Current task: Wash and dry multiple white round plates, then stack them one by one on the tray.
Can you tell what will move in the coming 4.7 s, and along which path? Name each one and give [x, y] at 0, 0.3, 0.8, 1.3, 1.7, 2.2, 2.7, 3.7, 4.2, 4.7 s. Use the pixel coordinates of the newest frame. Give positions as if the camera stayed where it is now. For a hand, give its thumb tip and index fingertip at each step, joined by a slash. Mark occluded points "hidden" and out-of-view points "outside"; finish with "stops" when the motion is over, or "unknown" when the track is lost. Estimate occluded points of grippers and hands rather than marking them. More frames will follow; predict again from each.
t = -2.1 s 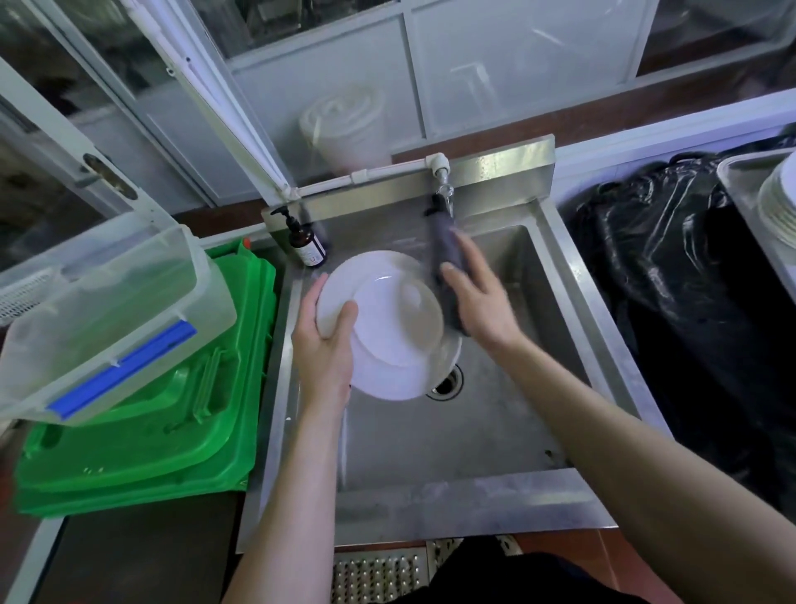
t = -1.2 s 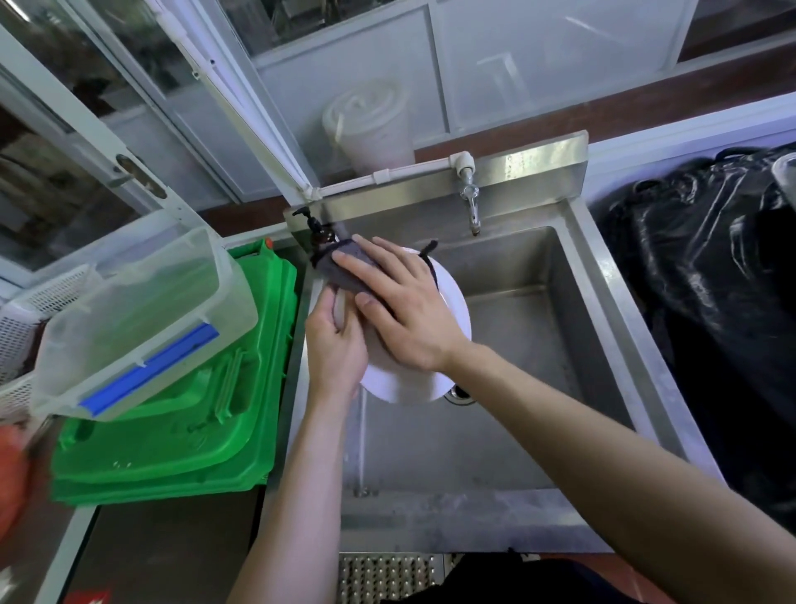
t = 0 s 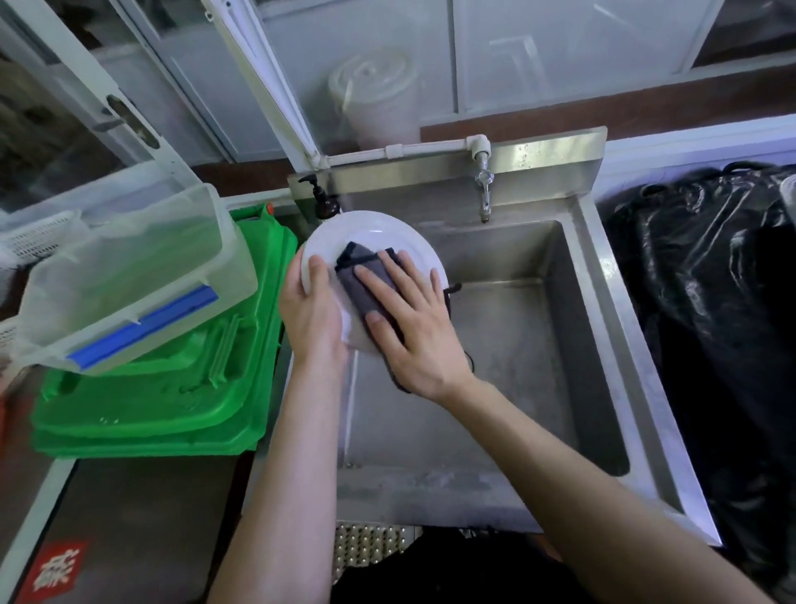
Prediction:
white round plate: [374, 284] [387, 313] [387, 299] [362, 303] [356, 310] [357, 317] [357, 316] [407, 335] [451, 383] [499, 439]
dark gray and yellow cloth: [379, 293] [428, 284] [438, 316] [350, 319] [416, 304] [445, 365] [371, 290] [371, 325] [536, 369] [592, 488]
left hand: [319, 257]/[323, 241] [347, 230]/[362, 242] [335, 268]/[348, 245] [293, 288]/[323, 292] [282, 269]/[313, 282] [280, 312]/[299, 305] [285, 302]/[309, 301] [335, 313]/[362, 318] [383, 374]/[401, 367] [426, 448]/[443, 428]
right hand: [373, 310]/[362, 268] [407, 241]/[401, 232] [437, 263]/[432, 257] [327, 364]/[304, 301] [392, 298]/[389, 263] [417, 330]/[418, 319] [380, 307]/[363, 272] [361, 349]/[359, 316] [577, 422]/[552, 377] [620, 553]/[590, 484]

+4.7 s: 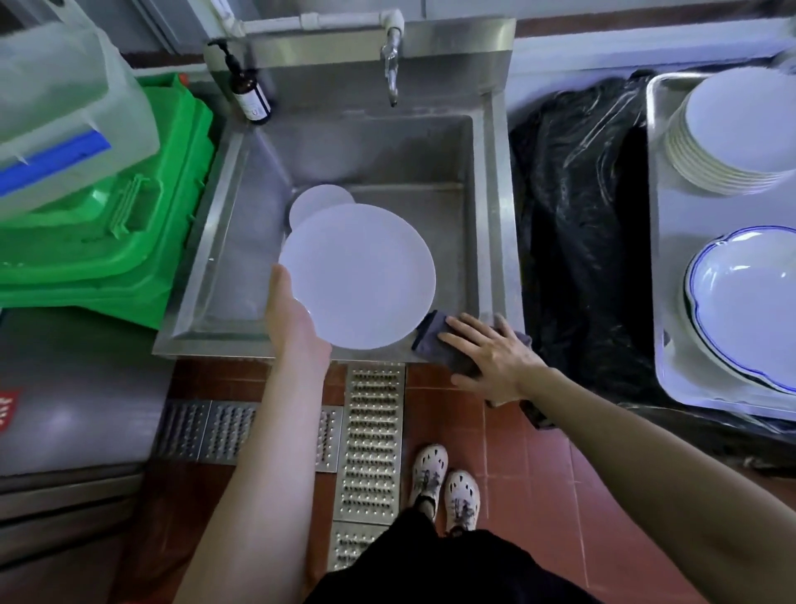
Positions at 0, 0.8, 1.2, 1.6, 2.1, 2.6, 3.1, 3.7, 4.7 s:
white round plate: [357, 276] [698, 154] [752, 117] [743, 124] [750, 118] stops
dark gray and yellow cloth: [458, 345] [472, 359] stops
white round plate: [320, 205] [320, 205] [320, 205] [320, 205] [320, 205] [320, 205] [320, 205] [323, 218] [218, 48]
left hand: [281, 266]/[305, 261] [628, 117]/[635, 131] [675, 106]/[683, 105] [666, 116]/[681, 122] [620, 136]/[616, 129] [316, 230]/[318, 219] [286, 237]/[284, 233] [297, 240]/[292, 241] [153, 61]/[150, 65]
right hand: [454, 375]/[445, 330] outside/[788, 159] outside outside [777, 124]/[774, 122] [406, 235]/[414, 226] [343, 228]/[350, 232] [357, 218]/[365, 211] [285, 59]/[285, 57]

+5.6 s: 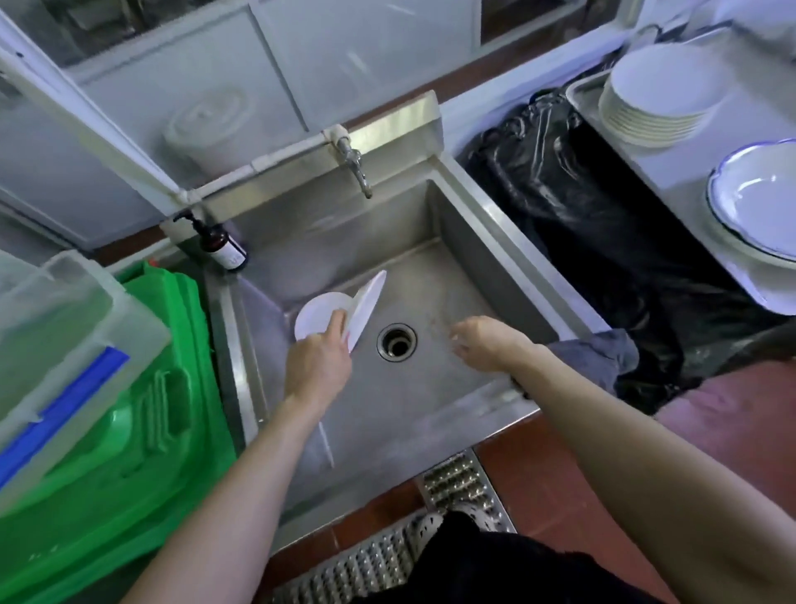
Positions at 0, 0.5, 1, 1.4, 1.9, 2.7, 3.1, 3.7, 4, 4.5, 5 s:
dark gray and yellow cloth: [587, 361] [571, 361] [569, 359] [561, 363] [505, 336] [338, 382] [326, 336] [362, 321] [385, 330] [320, 376] [315, 339]
white round plate: [363, 311] [412, 308] [404, 295] [410, 295] [365, 317] [298, 371] [319, 372] [334, 369] [328, 353] [306, 342] [324, 349]
left hand: [341, 329]/[336, 317] [392, 318]/[387, 310] [376, 320]/[373, 308] [382, 318]/[380, 308] [341, 329]/[336, 332] [241, 396]/[271, 393] [259, 380]/[280, 372] [261, 334]/[291, 351] [263, 370]/[276, 349] [231, 341]/[258, 339] [246, 343]/[271, 340]
right hand: [462, 348]/[460, 347] [539, 381]/[531, 370] [546, 378]/[524, 361] [555, 357]/[545, 343] [497, 337]/[519, 321] [341, 415]/[309, 393] [325, 367]/[304, 338] [362, 331]/[350, 301] [383, 334]/[380, 309] [325, 407]/[293, 376] [321, 363]/[295, 337]

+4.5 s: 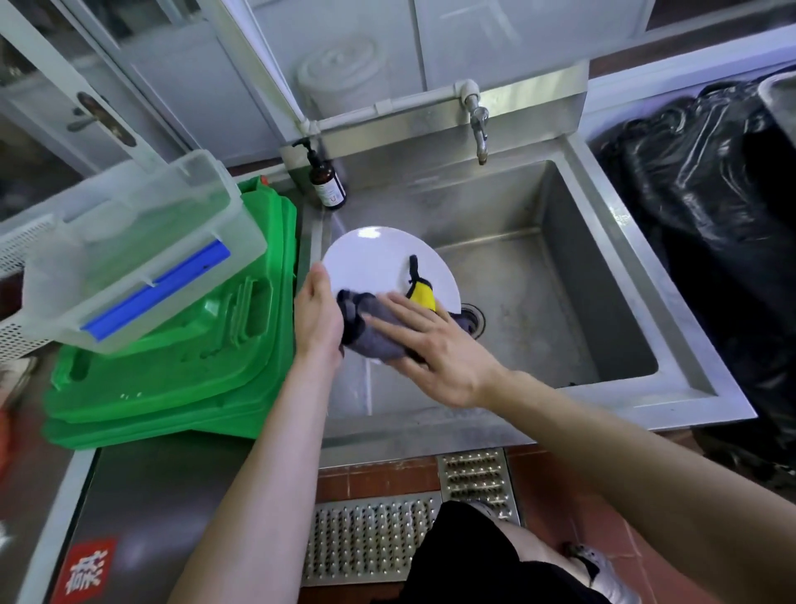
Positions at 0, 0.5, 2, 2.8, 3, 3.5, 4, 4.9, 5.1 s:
dark gray and yellow cloth: [392, 324] [398, 287] [410, 317] [510, 290] [522, 256] [450, 197] [439, 162] [413, 265] [399, 254]
white round plate: [388, 286] [403, 299] [396, 291] [437, 272] [414, 270] [441, 236] [420, 275] [389, 284] [395, 276]
left hand: [323, 263]/[345, 271] [335, 270]/[356, 275] [329, 266]/[347, 270] [412, 286]/[383, 275] [402, 274]/[358, 257] [426, 227]/[386, 213] [363, 260]/[359, 249] [329, 251]/[319, 235] [322, 240]/[314, 230]
right hand: [392, 353]/[369, 313] [399, 310]/[380, 278] [423, 354]/[406, 303] [499, 265]/[496, 270] [529, 234]/[523, 245] [456, 245]/[461, 201] [472, 51]/[474, 102] [368, 205]/[360, 185] [333, 214]/[316, 187]

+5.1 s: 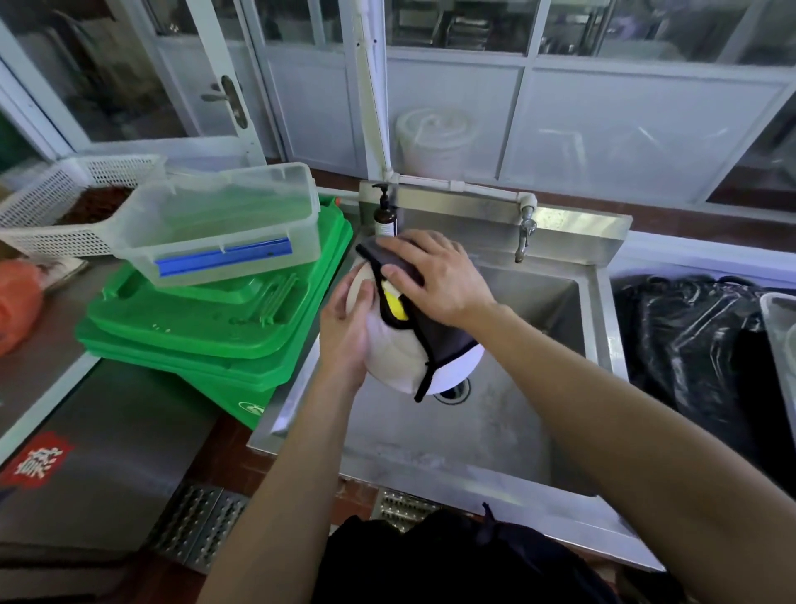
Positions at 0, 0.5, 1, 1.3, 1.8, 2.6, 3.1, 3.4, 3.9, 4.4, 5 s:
dark gray and yellow cloth: [423, 311] [413, 298] [451, 284] [484, 302] [443, 268] [481, 301] [476, 312] [461, 295] [470, 344] [417, 344] [592, 445]
white round plate: [413, 326] [386, 284] [423, 305] [449, 285] [445, 297] [439, 289] [432, 319] [431, 328] [397, 294] [414, 315] [509, 363]
left hand: [372, 279]/[368, 267] [342, 264]/[343, 253] [392, 219]/[416, 248] [403, 246]/[413, 231] [395, 244]/[411, 238] [375, 244]/[378, 260] [392, 264]/[403, 269] [393, 264]/[399, 267] [340, 270]/[355, 277] [359, 296]/[374, 301] [456, 324]/[469, 335]
right hand: [388, 264]/[384, 238] [386, 316]/[377, 278] [456, 232]/[459, 276] [510, 273]/[487, 303] [428, 231]/[432, 208] [483, 275]/[491, 273] [451, 298]/[471, 282] [434, 279]/[460, 282] [473, 332]/[482, 340] [436, 370]/[414, 352] [617, 476]/[609, 440]

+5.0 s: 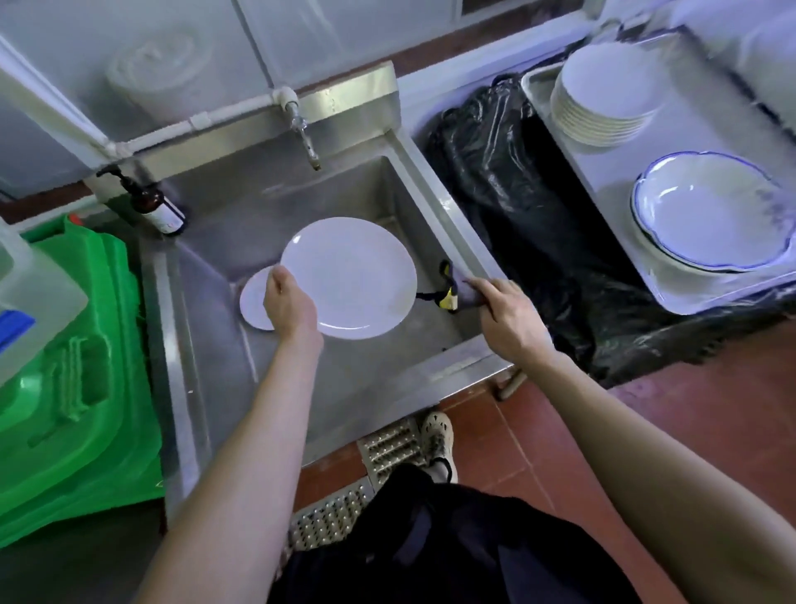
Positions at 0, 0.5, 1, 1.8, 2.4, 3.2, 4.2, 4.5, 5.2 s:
dark gray and yellow cloth: [464, 291] [490, 340] [501, 350] stops
white round plate: [348, 278] [415, 256] [480, 192] [639, 49] [618, 73] [621, 65] hidden hidden hidden
white round plate: [262, 299] [262, 299] [262, 299] [262, 299] [262, 299] [262, 299] [274, 298] [263, 281] [171, 178]
left hand: [281, 274]/[302, 275] [352, 242]/[371, 238] [410, 185]/[408, 191] [557, 74]/[569, 71] [535, 110]/[544, 108] [377, 263]/[371, 266] [262, 332]/[265, 339] [252, 322]/[246, 326] [129, 223]/[133, 237]
right hand: [486, 306]/[468, 282] [487, 315]/[489, 307] [540, 196]/[535, 202] [681, 56]/[679, 57] [656, 67]/[651, 72] [453, 215]/[450, 216] [302, 284]/[314, 282] [300, 269]/[304, 267] [247, 161]/[249, 158]

